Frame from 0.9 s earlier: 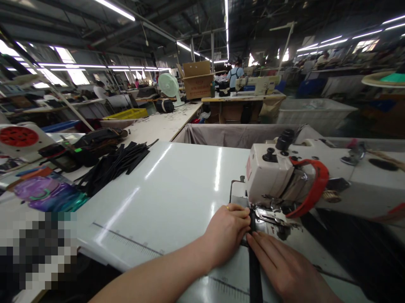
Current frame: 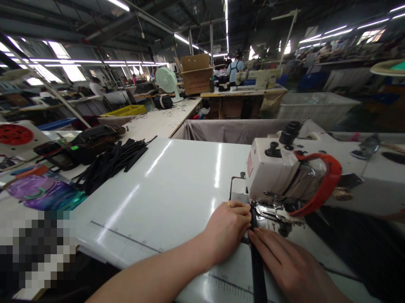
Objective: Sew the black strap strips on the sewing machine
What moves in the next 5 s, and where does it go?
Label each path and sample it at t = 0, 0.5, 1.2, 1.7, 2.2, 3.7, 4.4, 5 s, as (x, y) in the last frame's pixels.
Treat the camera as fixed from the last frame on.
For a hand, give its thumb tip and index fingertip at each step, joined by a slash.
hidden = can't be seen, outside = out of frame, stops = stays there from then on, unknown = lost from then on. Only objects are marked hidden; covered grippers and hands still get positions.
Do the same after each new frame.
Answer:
black fabric strap strip: (257, 263) (257, 260) (256, 260) (257, 260) (258, 259) (258, 240) (254, 215) (254, 210)
left hand: (253, 222)/(251, 230) (253, 223)/(251, 230) (255, 224)/(251, 232) (255, 223)/(252, 230) (256, 223)/(252, 230) (252, 216)/(254, 224) (252, 216)/(255, 222) (254, 217)/(253, 219)
right hand: (273, 251)/(251, 236) (275, 253)/(251, 235) (273, 251)/(251, 235) (274, 249)/(252, 233) (275, 248)/(252, 233) (273, 240)/(254, 234) (272, 233)/(255, 225) (271, 232)/(254, 219)

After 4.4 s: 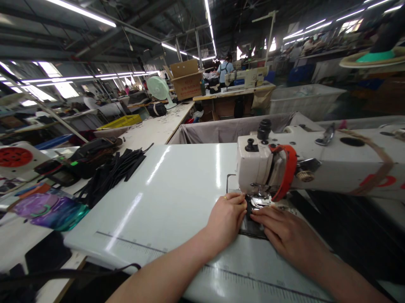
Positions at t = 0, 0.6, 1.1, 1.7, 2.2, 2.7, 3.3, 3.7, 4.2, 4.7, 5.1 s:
black fabric strap strip: (249, 208) (249, 203) (249, 202) (249, 200) (246, 201) (226, 188) (252, 233) (251, 232) (252, 231) (253, 229) (252, 225)
left hand: (247, 209)/(251, 214) (249, 210)/(249, 212) (250, 210)/(250, 213) (250, 209)/(250, 210) (244, 200)/(246, 201) (230, 190)/(230, 193) (249, 223)/(249, 213) (252, 220)/(254, 217) (251, 221)/(255, 216) (250, 218)/(253, 213) (250, 212)/(252, 211)

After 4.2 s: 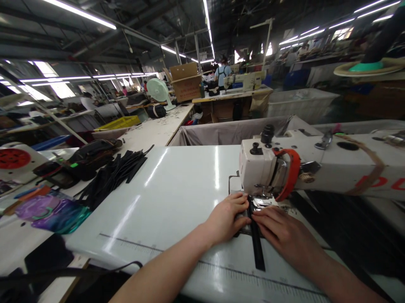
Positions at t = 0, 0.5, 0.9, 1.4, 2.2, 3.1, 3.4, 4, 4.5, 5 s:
black fabric strap strip: (255, 231) (256, 229) (255, 225) (253, 213) (251, 204) (252, 202) (251, 201) (244, 189) (241, 180) (244, 180)
left hand: (254, 221)/(257, 216) (253, 218)/(256, 213) (252, 213)/(254, 212) (254, 214)/(254, 210) (250, 211)/(254, 210) (250, 211)/(254, 210) (251, 212)/(254, 209) (249, 209)/(252, 211) (239, 200)/(247, 199) (242, 202)/(248, 206)
right hand: (261, 222)/(251, 218) (261, 222)/(253, 219) (262, 221)/(254, 217) (264, 231)/(257, 233) (263, 221)/(251, 213) (265, 221)/(253, 215) (268, 221)/(259, 222) (266, 221)/(257, 221) (261, 221)/(254, 220) (263, 221)/(256, 223)

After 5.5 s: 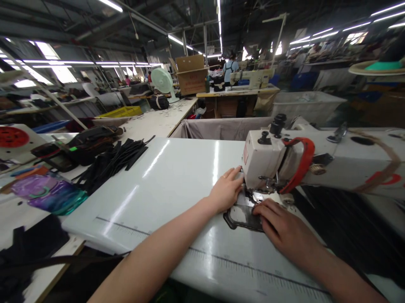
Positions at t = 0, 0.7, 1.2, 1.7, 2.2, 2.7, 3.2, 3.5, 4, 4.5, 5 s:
black fabric strap strip: (244, 180) (252, 255) (256, 255) (251, 243) (251, 235) stops
left hand: (242, 186)/(246, 185) (273, 229)/(260, 232) (273, 238)/(263, 235) (248, 208)/(245, 200) (249, 205)/(249, 209) (249, 205)/(249, 208) (249, 206)/(247, 211) (249, 206)/(247, 210) (250, 207)/(247, 210) (251, 208)/(252, 205) (249, 207)/(250, 201)
right hand: (263, 217)/(254, 218) (266, 227)/(276, 229) (267, 229)/(270, 228) (268, 235)/(245, 222) (270, 233)/(248, 220) (270, 231)/(248, 219) (268, 229)/(247, 218) (266, 228)/(247, 217) (267, 229)/(248, 217) (263, 225)/(249, 211) (265, 225)/(248, 210)

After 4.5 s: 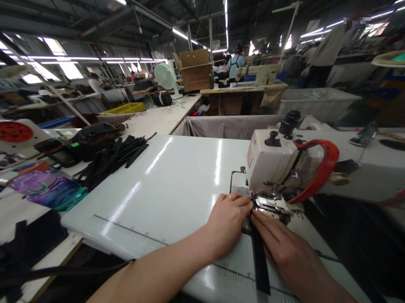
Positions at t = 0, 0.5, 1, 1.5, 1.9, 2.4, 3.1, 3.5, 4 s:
black fabric strap strip: (258, 242) (256, 241) (257, 239) (256, 241) (249, 263) (251, 258) (237, 260) (233, 246) (220, 228)
left hand: (253, 213)/(254, 209) (251, 212)/(252, 205) (253, 210)/(253, 205) (252, 210)/(255, 208) (260, 215)/(253, 223) (261, 246)/(260, 242) (264, 246)/(265, 259) (266, 235)/(273, 253) (249, 218)/(246, 232)
right hand: (267, 233)/(251, 216) (269, 233)/(250, 215) (268, 228)/(250, 212) (268, 232)/(250, 216) (271, 260)/(245, 246) (282, 251)/(269, 247) (272, 245)/(265, 229) (274, 238)/(271, 241) (264, 238)/(260, 234)

